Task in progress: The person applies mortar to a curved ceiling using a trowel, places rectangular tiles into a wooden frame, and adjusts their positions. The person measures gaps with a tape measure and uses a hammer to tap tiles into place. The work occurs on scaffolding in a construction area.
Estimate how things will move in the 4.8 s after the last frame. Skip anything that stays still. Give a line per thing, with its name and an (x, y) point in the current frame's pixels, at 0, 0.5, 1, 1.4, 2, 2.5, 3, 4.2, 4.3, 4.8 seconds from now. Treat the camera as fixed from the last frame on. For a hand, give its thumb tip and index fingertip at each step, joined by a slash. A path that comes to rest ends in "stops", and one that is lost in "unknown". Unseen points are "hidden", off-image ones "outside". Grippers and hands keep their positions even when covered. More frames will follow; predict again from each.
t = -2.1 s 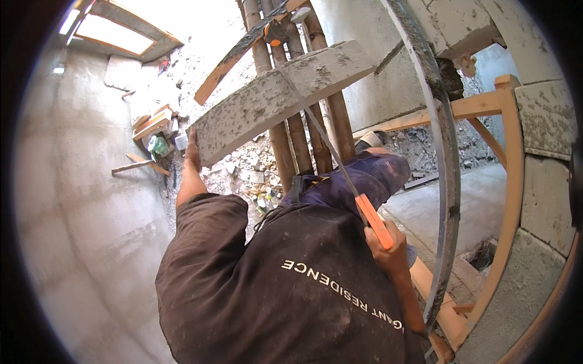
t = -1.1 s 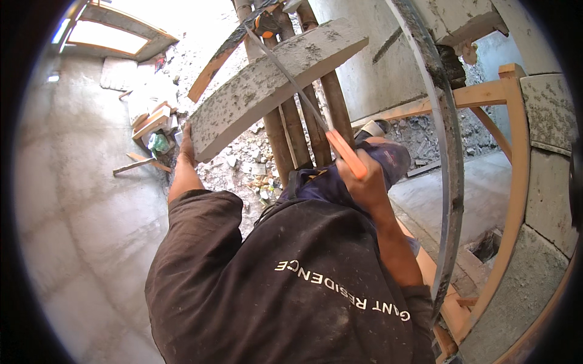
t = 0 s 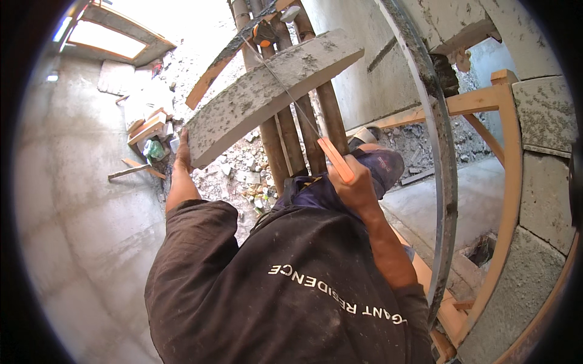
hand saw with orange handle: (310, 124) (319, 134) (337, 48) outside (280, 11) stops
mortar-speckled concrete block, longer piece: (237, 111) (243, 115) (243, 120) (246, 131) (233, 127) (239, 158) (244, 140) (272, 103) (265, 103) (278, 95)
mortar-speckled concrete block, shorter piece: (319, 60) (321, 64) (318, 70) (317, 90) (321, 88) (319, 109) (337, 98) (326, 62) (323, 61) (362, 101)
left hand: (185, 129)/(196, 133) (189, 132)/(198, 134) (189, 139)/(197, 142) (192, 146)/(201, 148) (184, 148)/(194, 149) (187, 164)/(198, 165) (188, 155)/(203, 152) (226, 107)/(237, 114) (222, 113)/(217, 112) (304, 90)/(333, 105)
right hand: (333, 168)/(343, 172) (339, 180)/(350, 183) (352, 108)/(358, 100) (285, 18)/(290, 5) (349, 51)/(354, 70) (345, 74)/(353, 91) (368, 91)/(387, 85) (326, 84)/(348, 34) (320, 86)/(345, 36) (378, 135)/(402, 63)

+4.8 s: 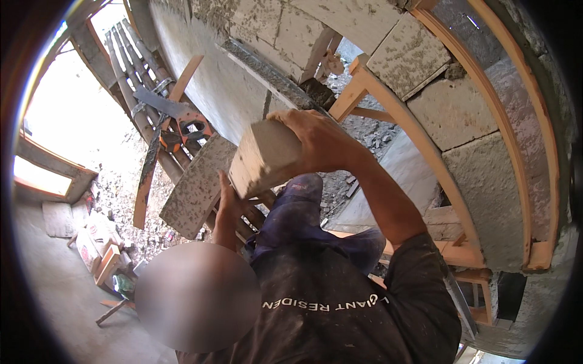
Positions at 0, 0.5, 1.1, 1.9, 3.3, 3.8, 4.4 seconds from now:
mortar-speckled concrete block, shorter piece: (265, 157) (316, 108) (330, 61) (331, 68) (327, 57) (331, 62) (330, 61)
left hand: (221, 170)/(249, 170) (266, 134)/(281, 125) (321, 101)/(323, 102) (335, 117)/(314, 100) (346, 96)/(321, 65) (352, 88)/(317, 66) (348, 81)/(312, 66)
right hand: (283, 175)/(274, 116) (365, 115)/(363, 87) (338, 51)/(354, 26) (338, 63)/(354, 40) (342, 63)/(361, 47) (381, 128)/(376, 132) (379, 190)/(374, 192)

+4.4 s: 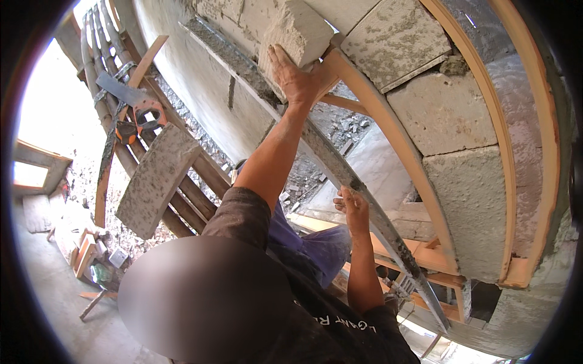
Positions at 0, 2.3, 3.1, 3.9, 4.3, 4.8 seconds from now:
hand saw with orange handle: (133, 96) (133, 96) (130, 99) (162, 69) (195, 175) (193, 206)
mortar-speckled concrete block, shorter piece: (297, 41) (140, 165) (145, 166) (143, 163) (139, 157) (142, 155)
left hand: (317, 64)/(274, 46) (168, 179)/(142, 147) (144, 162)/(145, 146) (143, 157)/(142, 148) (146, 166)/(123, 144) (148, 165)/(125, 140)
right hand: (345, 190)/(340, 191) (165, 127)/(183, 128) (152, 119)/(157, 115) (177, 102)/(181, 94) (241, 216)/(237, 187) (246, 246)/(239, 219)

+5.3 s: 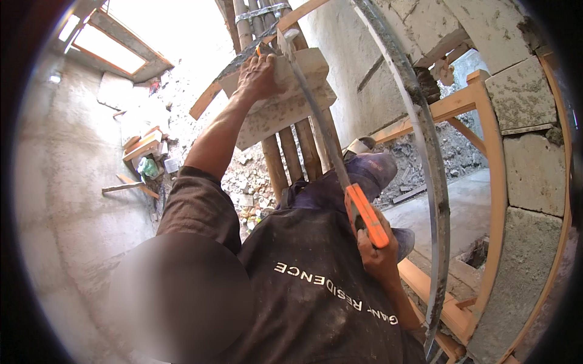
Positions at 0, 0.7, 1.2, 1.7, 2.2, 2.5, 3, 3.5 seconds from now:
hand saw with orange handle: (337, 162) (323, 135) (332, 157) (314, 105) (314, 107) (314, 105) (314, 108) (326, 143)
right hand: (362, 222)/(369, 196) (349, 191)/(351, 162) (357, 201)/(351, 174) (338, 162)/(339, 140) (336, 157)/(338, 137) (336, 160)/(338, 140) (335, 163)/(338, 145) (341, 189)/(346, 168)

